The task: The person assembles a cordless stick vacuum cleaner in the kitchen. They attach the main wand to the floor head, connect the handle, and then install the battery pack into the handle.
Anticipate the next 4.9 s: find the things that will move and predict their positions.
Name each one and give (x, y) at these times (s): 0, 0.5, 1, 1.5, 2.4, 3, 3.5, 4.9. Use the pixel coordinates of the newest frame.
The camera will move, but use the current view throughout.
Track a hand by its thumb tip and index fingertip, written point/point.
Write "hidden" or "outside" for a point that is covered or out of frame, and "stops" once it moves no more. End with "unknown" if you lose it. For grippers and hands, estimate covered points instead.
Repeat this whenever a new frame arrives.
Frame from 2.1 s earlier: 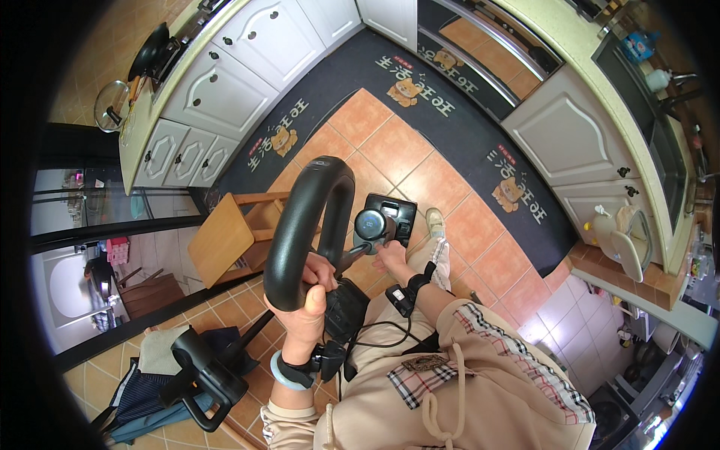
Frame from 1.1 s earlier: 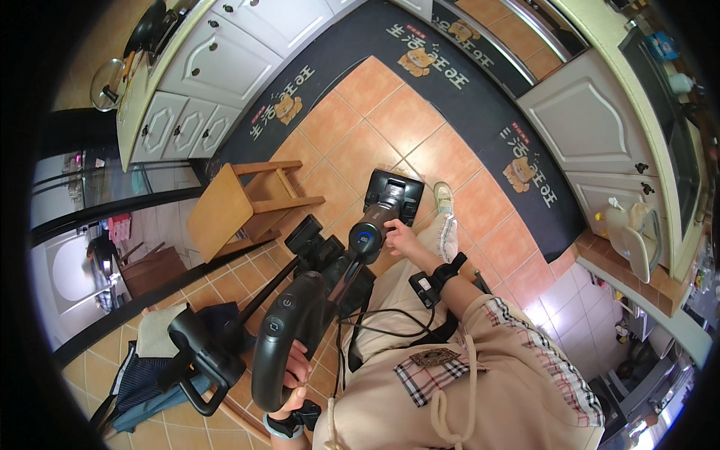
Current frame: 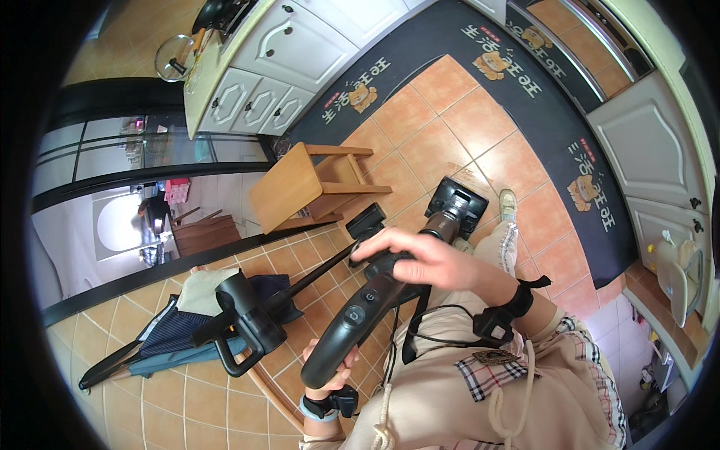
black upright cordless vacuum with loop handle and round display: (403, 268) (394, 282) (379, 288) (380, 294) (387, 290) (398, 288) stops
left hand: (353, 370)/(342, 369) (353, 376)/(348, 375) (351, 384)/(342, 379) (358, 369)/(355, 360) (365, 355)/(363, 340) (367, 354)/(366, 339) (368, 355)/(365, 343) (373, 352)/(369, 338)
right hand: (389, 270)/(366, 254) (367, 328)/(343, 333) (355, 335)/(322, 324) (367, 328)/(359, 330) (364, 278)/(363, 289) (388, 268)/(366, 276) (386, 280)/(349, 256) (376, 293)/(371, 294)

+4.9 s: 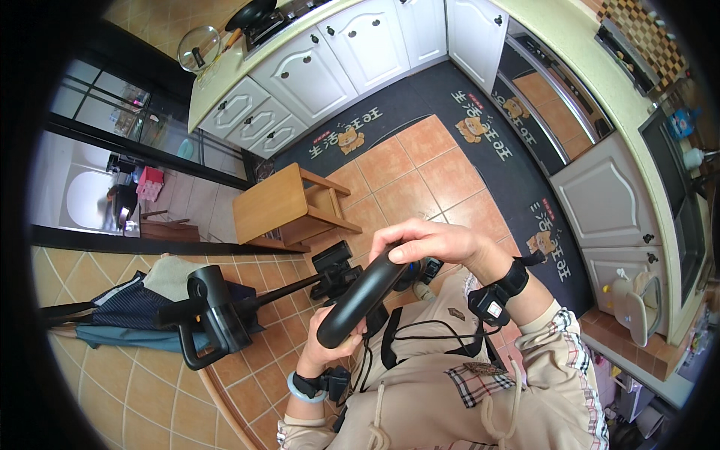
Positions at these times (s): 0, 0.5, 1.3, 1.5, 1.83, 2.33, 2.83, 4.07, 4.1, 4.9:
black upright cordless vacuum with loop handle and round display: (396, 271) (394, 271) (393, 274) (394, 274) (397, 276) (396, 274) (402, 272) (400, 268) (400, 269) (414, 259)
left hand: (362, 339)/(358, 326) (367, 331)/(369, 311) (370, 328)/(368, 310) (370, 326)/(368, 308) (372, 324)/(370, 307) (374, 320)/(369, 304) (378, 315)/(375, 291) (389, 302)/(383, 283) (390, 301)/(385, 281) (404, 292)/(398, 264)
right hand: (388, 259)/(379, 267) (394, 253)/(368, 251) (396, 245)/(368, 238) (396, 245)/(380, 247) (403, 243)/(392, 248) (412, 229)/(381, 234) (435, 227)/(383, 225) (449, 213)/(394, 207) (451, 212)/(396, 204) (412, 270)/(423, 281)

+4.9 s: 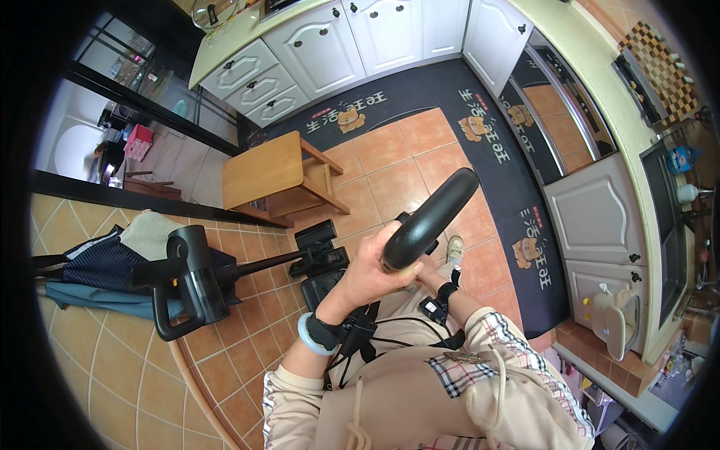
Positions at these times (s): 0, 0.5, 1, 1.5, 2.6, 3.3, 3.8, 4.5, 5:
black upright cordless vacuum with loop handle and round display: (414, 242) (414, 247) (414, 239) (414, 242) (414, 239) (414, 239) (418, 235) (406, 248) (372, 259)
left hand: (420, 269)/(417, 239) (422, 272)/(419, 244) (423, 265)/(420, 241) (412, 265)/(409, 237) (407, 266)/(403, 241) (407, 268)/(404, 240) (408, 258)/(405, 235) (410, 238)/(426, 219) (419, 255)/(441, 214)
right hand: (403, 255)/(412, 267) (410, 256)/(406, 263) (405, 255)/(408, 263) (405, 257)/(403, 266) (401, 254)/(401, 266) (405, 256)/(407, 268) (434, 225)/(429, 230) (467, 193)/(455, 192) (477, 195)/(469, 197)

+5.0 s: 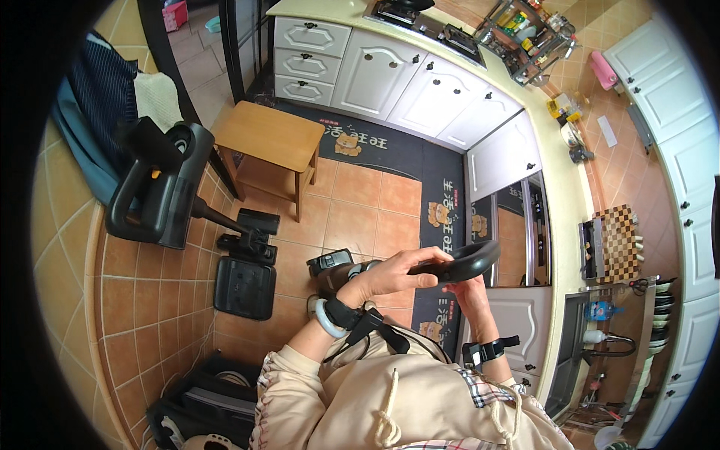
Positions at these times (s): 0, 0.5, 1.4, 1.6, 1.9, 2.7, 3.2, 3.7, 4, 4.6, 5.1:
black upright cordless vacuum with loop handle and round display: (385, 273) (375, 276) (367, 272) (364, 273) (353, 272) (367, 276) (362, 275) (365, 276) (364, 275) (366, 275) (350, 267)
left hand: (438, 284)/(452, 264) (459, 282)/(463, 277) (344, 256)/(350, 239) (352, 265)/(355, 248) (300, 258)/(302, 244) (375, 293)/(357, 286) (368, 293)/(354, 285) (370, 293)/(361, 287) (368, 293)/(355, 287) (364, 293)/(354, 283) (361, 294)/(343, 264)
right hand: (459, 265)/(451, 263) (460, 267)/(450, 263) (455, 251)/(426, 253) (456, 253)/(428, 258) (441, 266)/(421, 275) (449, 256)/(428, 266) (446, 253)/(426, 265) (445, 255)/(426, 267) (444, 255)/(424, 267) (445, 256)/(425, 267) (434, 266)/(403, 277)

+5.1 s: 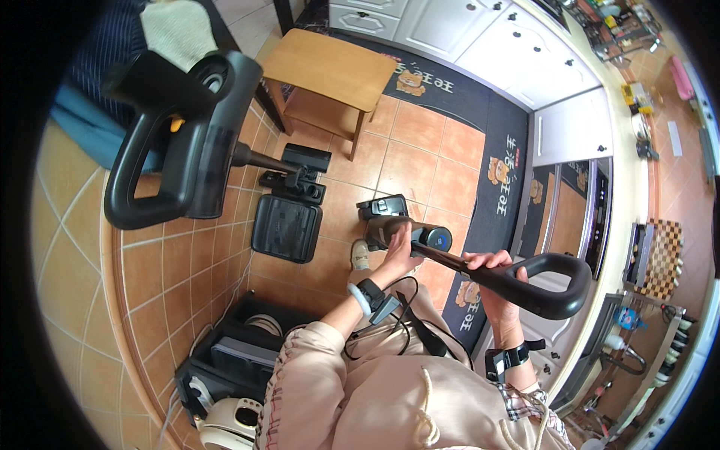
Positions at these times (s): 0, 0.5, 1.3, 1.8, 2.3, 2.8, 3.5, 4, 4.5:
black upright cordless vacuum with loop handle and round display: (433, 246) (478, 249) (530, 268) (523, 261) (522, 260) (523, 260) (521, 260) (523, 261) (528, 264)
left hand: (422, 258)/(406, 221) (550, 309)/(581, 266) (497, 292)/(509, 252) (482, 312)/(483, 275) (474, 309)/(476, 276) (478, 311)/(482, 277) (486, 313)/(484, 274) (483, 311)/(485, 275) (490, 306)/(491, 270)
right hand: (529, 266)/(491, 268) (498, 255)/(483, 238) (542, 249)/(527, 244) (534, 258)/(515, 258) (540, 260)/(521, 269) (544, 257)/(518, 258) (536, 262)/(514, 250) (543, 261)/(521, 259) (548, 260)/(527, 266)

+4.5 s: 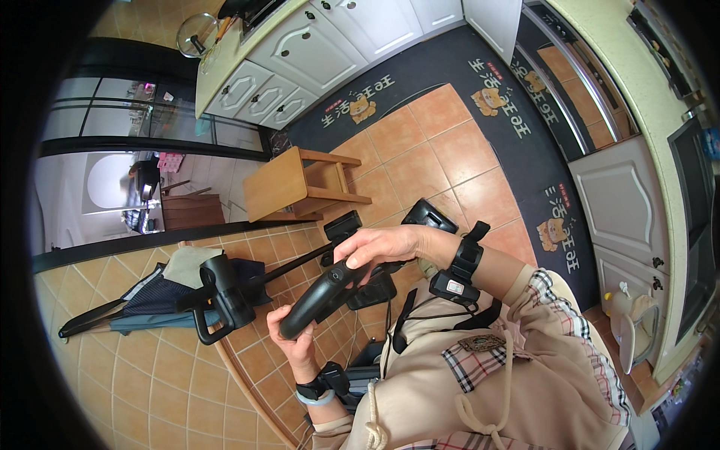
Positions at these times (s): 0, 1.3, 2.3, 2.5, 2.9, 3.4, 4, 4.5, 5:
black upright cordless vacuum with loop handle and round display: (371, 263) (373, 270) (385, 268) (384, 269) (383, 268) (381, 268) (380, 269) (387, 263) (370, 290)
left hand: (312, 324)/(283, 307) (326, 319)/(301, 302) (333, 313)/(308, 289) (337, 312)/(311, 288) (336, 312)/(312, 288) (336, 314)/(312, 293) (337, 315)/(313, 292) (312, 331)/(289, 315) (266, 375)/(257, 375)
right hand: (347, 265)/(343, 277) (345, 273)/(357, 281) (369, 250)/(357, 258) (373, 246)/(359, 256) (373, 247)/(358, 257) (371, 252)/(365, 261) (371, 249)/(361, 261) (394, 225)/(371, 233) (447, 220)/(439, 223)

